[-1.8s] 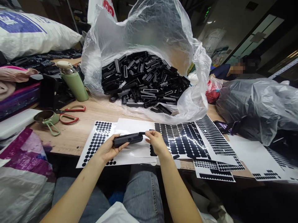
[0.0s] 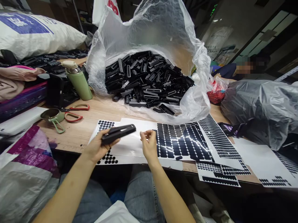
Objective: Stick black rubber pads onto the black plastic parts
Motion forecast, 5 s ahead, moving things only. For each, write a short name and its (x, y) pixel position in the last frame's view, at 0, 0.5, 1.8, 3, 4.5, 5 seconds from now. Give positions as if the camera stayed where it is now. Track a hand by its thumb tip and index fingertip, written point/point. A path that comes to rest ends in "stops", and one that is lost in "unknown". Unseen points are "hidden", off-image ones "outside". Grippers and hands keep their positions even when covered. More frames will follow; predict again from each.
black plastic part: (119, 134) (82, 126) (82, 129) stops
black plastic part: (113, 129) (69, 124) (128, 139) (130, 144) (130, 145) (69, 122)
left hand: (109, 130)/(110, 128) (78, 122)/(73, 119) (122, 133)/(124, 133) (134, 147)/(132, 139) (134, 148)/(133, 140) (86, 134)/(86, 130)
right hand: (140, 133)/(143, 133) (113, 129)/(111, 127) (147, 128)/(151, 126) (138, 139)/(137, 141) (134, 143)/(133, 146) (141, 142)/(145, 139)

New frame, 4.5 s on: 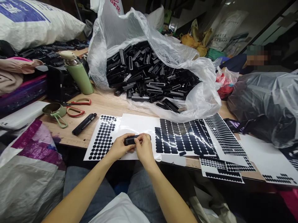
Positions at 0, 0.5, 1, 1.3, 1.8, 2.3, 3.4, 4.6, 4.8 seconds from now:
black plastic part: (132, 140) (69, 117) hidden hidden hidden hidden hidden hidden hidden
black plastic part: hidden hidden hidden hidden hidden (126, 104) (81, 127) (129, 138) (129, 138)
black plastic part: hidden hidden hidden hidden hidden (116, 104) (116, 112) stops
black plastic part: hidden hidden hidden hidden hidden (139, 101) (128, 116) stops
left hand: (137, 144)/(136, 135) (88, 129)/(88, 125) unknown
right hand: (137, 138)/(136, 141) (144, 138)/(148, 135) (141, 142)/(145, 140) (145, 140)/(148, 138) (179, 104)/(182, 105) (140, 104)/(144, 96) (111, 131)/(111, 133) (138, 135)/(137, 138) (138, 136)/(136, 138)

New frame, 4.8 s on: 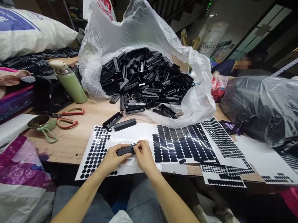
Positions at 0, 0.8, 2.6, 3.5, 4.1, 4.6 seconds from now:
black plastic part: (127, 150) (133, 152) (134, 151) hidden hidden hidden
left hand: (131, 153)/(130, 146) (133, 156)/(132, 149) (135, 156)/(135, 148) (78, 132)/(77, 127) (108, 122)/(110, 124) (105, 125)/(106, 127)
right hand: (136, 147)/(135, 149) (157, 135)/(159, 134) (148, 147)/(147, 150) (117, 143)/(116, 143) (117, 140)/(115, 142) (133, 142)/(133, 145)

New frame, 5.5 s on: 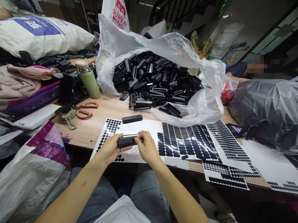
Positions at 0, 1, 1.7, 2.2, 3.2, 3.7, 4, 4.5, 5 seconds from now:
black plastic part: (128, 141) (139, 142) (140, 142) (140, 143) (140, 143) (139, 141) (132, 137) (110, 132) (89, 127)
left hand: (124, 134)/(127, 134) (140, 143)/(136, 137) (140, 143)/(137, 137) (139, 143)/(137, 137) (139, 144)/(137, 138) (139, 142)/(136, 137) (132, 141)/(127, 133) unknown
right hand: (137, 138)/(137, 141) (161, 133)/(163, 133) (162, 133)/(164, 133) (155, 139)/(155, 142) (153, 141)/(152, 145) (152, 140)/(155, 143) (145, 136)/(146, 142) (125, 129)/(127, 132) (126, 134)/(126, 138)

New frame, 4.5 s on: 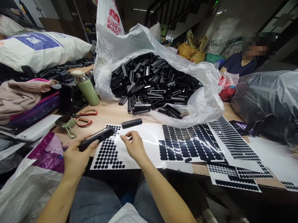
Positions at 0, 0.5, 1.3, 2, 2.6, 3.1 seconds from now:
black plastic part: (109, 139) (88, 135) (85, 136) stops
black plastic part: (132, 123) (132, 123) (133, 135) (135, 147) (136, 149) (124, 152)
oblong black rubber pad: hidden (120, 141) (143, 129) (144, 146) (144, 148) hidden
right hand: (123, 135)/(126, 137) (125, 140)/(125, 144) (146, 129)/(146, 130) (148, 145)/(149, 149) (150, 145)/(150, 149) (135, 134)/(134, 135)

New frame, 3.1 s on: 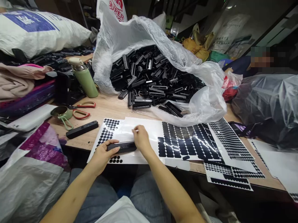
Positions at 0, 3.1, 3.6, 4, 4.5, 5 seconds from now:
black plastic part: hidden hidden (94, 130) (115, 139) (125, 141) (141, 144)
right hand: (134, 130)/(134, 131) (120, 129)/(121, 127) (119, 123)/(118, 124) (125, 135)/(125, 139) (135, 139)/(134, 142) (161, 138)/(164, 137)

